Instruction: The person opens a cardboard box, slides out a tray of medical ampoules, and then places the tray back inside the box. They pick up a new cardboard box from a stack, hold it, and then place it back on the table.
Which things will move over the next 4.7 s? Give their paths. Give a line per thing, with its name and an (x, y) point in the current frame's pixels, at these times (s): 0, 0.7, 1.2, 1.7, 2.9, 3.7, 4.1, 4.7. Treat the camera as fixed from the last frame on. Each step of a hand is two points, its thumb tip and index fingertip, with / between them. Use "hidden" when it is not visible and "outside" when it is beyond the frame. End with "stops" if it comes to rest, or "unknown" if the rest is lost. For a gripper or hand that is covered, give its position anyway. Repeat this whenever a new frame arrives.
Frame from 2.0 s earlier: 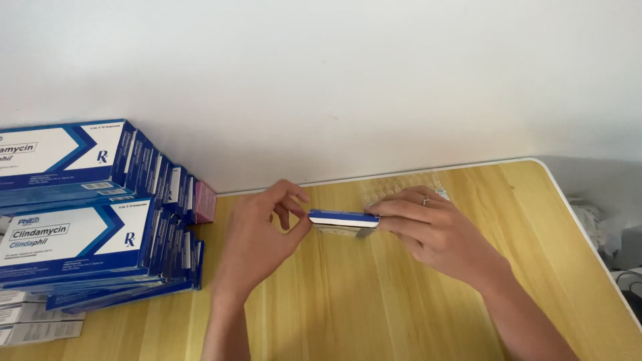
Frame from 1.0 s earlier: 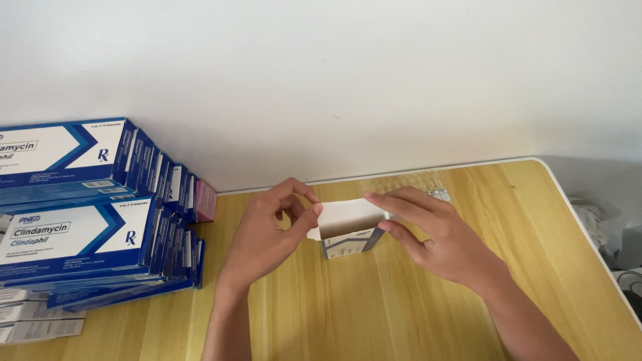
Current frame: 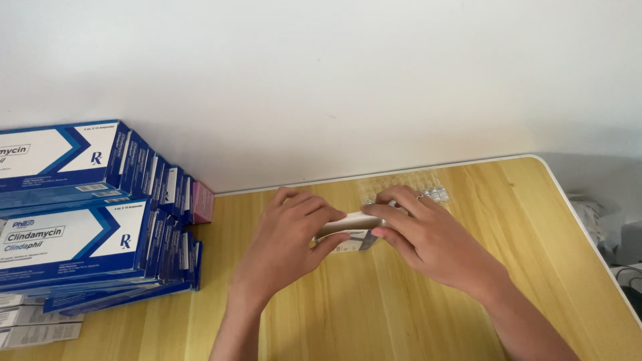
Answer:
blue and white Clindamycin box: (348, 234) (363, 244) (355, 247) (352, 242) (314, 219) (288, 222) stops
clear tray of glass ampoules: (403, 188) (403, 188) (403, 188) (403, 188) (403, 188) (405, 197) (406, 199) (402, 201)
left hand: (346, 237)/(340, 219) (362, 256)/(353, 244) (339, 262)/(334, 264) (340, 253)/(321, 252) (341, 242)/(341, 168) (313, 243)/(316, 178) (313, 246)/(321, 187) (335, 247)/(332, 192)
right hand: (378, 233)/(366, 212) (385, 245)/(386, 241) (378, 255)/(374, 253) (380, 247)/(378, 244) (362, 207)/(365, 197) (387, 217)/(386, 171) (389, 225)/(383, 178) (385, 224)/(377, 182)

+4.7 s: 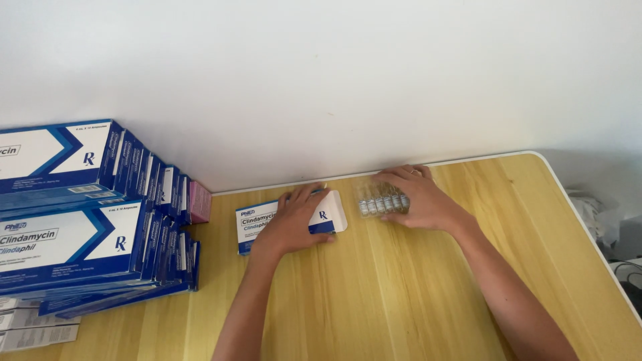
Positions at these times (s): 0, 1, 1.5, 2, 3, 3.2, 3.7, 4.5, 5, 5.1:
blue and white Clindamycin box: (287, 222) (295, 218) (295, 218) (296, 217) (294, 217) (297, 215) (306, 215) (309, 214) stops
clear tray of glass ampoules: (396, 197) (382, 206) (384, 206) (381, 207) (380, 204) (370, 206) (367, 209) stops
left hand: (332, 244)/(328, 189) (340, 246)/(332, 176) (335, 246)/(329, 176) (338, 243)/(332, 177) (272, 249)/(272, 198) (275, 246)/(276, 196) (283, 243)/(284, 193) (286, 243)/(286, 192) stops
right hand: (382, 220)/(373, 178) (367, 234)/(358, 191) (370, 235)/(356, 196) (363, 235)/(354, 190) (399, 174)/(413, 163) (394, 177)/(405, 167) (380, 183)/(385, 176) (373, 188)/(376, 180) (364, 194)/(367, 179) (362, 195)/(365, 178)

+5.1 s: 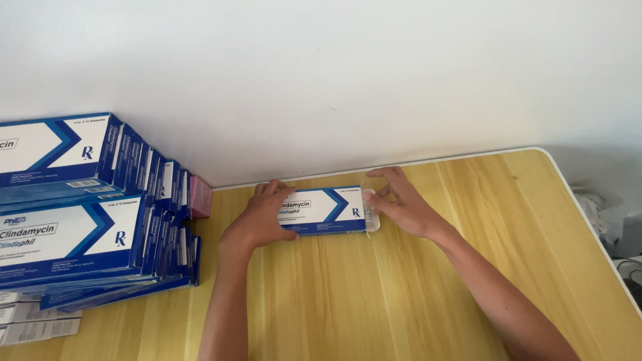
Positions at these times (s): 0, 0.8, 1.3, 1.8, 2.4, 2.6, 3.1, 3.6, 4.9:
blue and white Clindamycin box: (316, 213) (321, 212) (327, 209) (328, 198) (340, 180) (346, 186) (346, 197) (341, 198) (341, 199)
clear tray of glass ampoules: (369, 211) hidden hidden hidden hidden hidden (350, 181) (350, 181) hidden
left hand: (293, 242)/(293, 191) (340, 242)/(334, 185) (347, 236)/(338, 175) (348, 222)/(326, 163) (360, 204)/(314, 156) (352, 199)/(317, 160) (322, 191)/(309, 179) (315, 192)/(305, 181) (311, 183)/(307, 192)
right hand: (366, 193)/(368, 177) (377, 188)/(374, 174) (376, 188)/(372, 174) (393, 168)/(388, 159) (361, 195)/(362, 173) (369, 190)/(368, 174) (370, 195)/(367, 180) (367, 196)/(390, 169) (367, 197)/(373, 189)

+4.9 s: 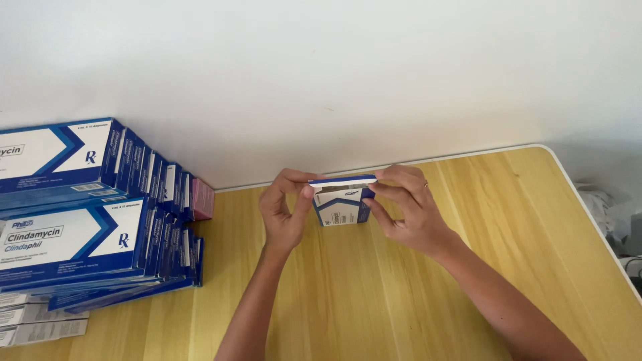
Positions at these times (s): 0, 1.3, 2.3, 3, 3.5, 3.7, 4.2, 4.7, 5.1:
left hand: (311, 185)/(307, 194) (325, 200)/(317, 197) (321, 198)/(313, 198) (321, 200)/(316, 197) (323, 189)/(317, 191) (324, 191)/(338, 182) (323, 192)/(345, 188) (338, 193)/(346, 191) (346, 210)/(343, 193)
right hand: (368, 199)/(373, 190) (374, 195)/(371, 187) (375, 196)/(370, 188) (376, 197)/(371, 191) (363, 204)/(363, 185) (363, 204)/(362, 191) (367, 203)/(364, 193) (364, 203)/(361, 193) (369, 197)/(364, 181)

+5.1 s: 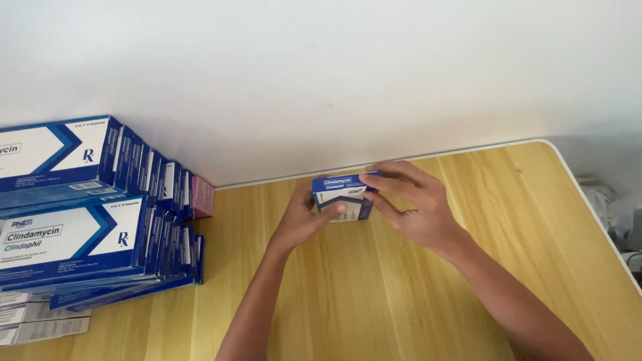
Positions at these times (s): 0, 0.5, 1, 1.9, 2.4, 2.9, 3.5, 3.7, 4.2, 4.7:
blue and white Clindamycin box: (343, 197) (367, 174) (383, 171) (483, 173) (499, 171) (500, 169) (500, 167) (499, 168) (476, 157) (476, 157)
left hand: (345, 206)/(343, 189) (337, 213)/(336, 196) (340, 195)/(336, 178) (442, 171)/(431, 161) (472, 177)/(461, 169) (488, 198)/(463, 161) (481, 192)/(456, 156) (485, 197)/(457, 157) (436, 166)/(430, 166) (309, 130)/(317, 142)
right hand: (368, 192)/(363, 176) (401, 159)/(401, 140) (423, 152)/(429, 136) (516, 167)/(533, 160) (532, 165)/(543, 162) (532, 161)/(540, 158) (533, 160)/(544, 156) (535, 159)/(543, 155) (534, 141)/(536, 131) (377, 145)/(373, 130)

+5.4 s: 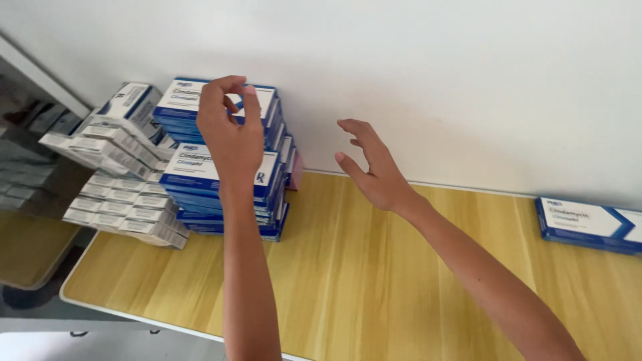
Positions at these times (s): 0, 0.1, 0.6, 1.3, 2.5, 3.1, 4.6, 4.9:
blue and white Clindamycin box: (216, 102) (216, 102) (206, 107) (199, 104) (388, 108) (451, 170) (431, 203) (430, 203)
left hand: (250, 90)/(246, 83) (216, 96)/(205, 87) (173, 106)/(140, 94) (149, 98)/(119, 101) (343, 106)/(313, 83) (419, 179)/(393, 147) (409, 196)/(398, 172) (408, 195)/(397, 171)
right hand: (338, 154)/(337, 123) (316, 152)/(313, 116) (249, 139)/(267, 100) (225, 125)/(256, 93) (478, 138)/(464, 101) (522, 188)/(531, 167) (486, 208)/(485, 193) (485, 208)/(484, 193)

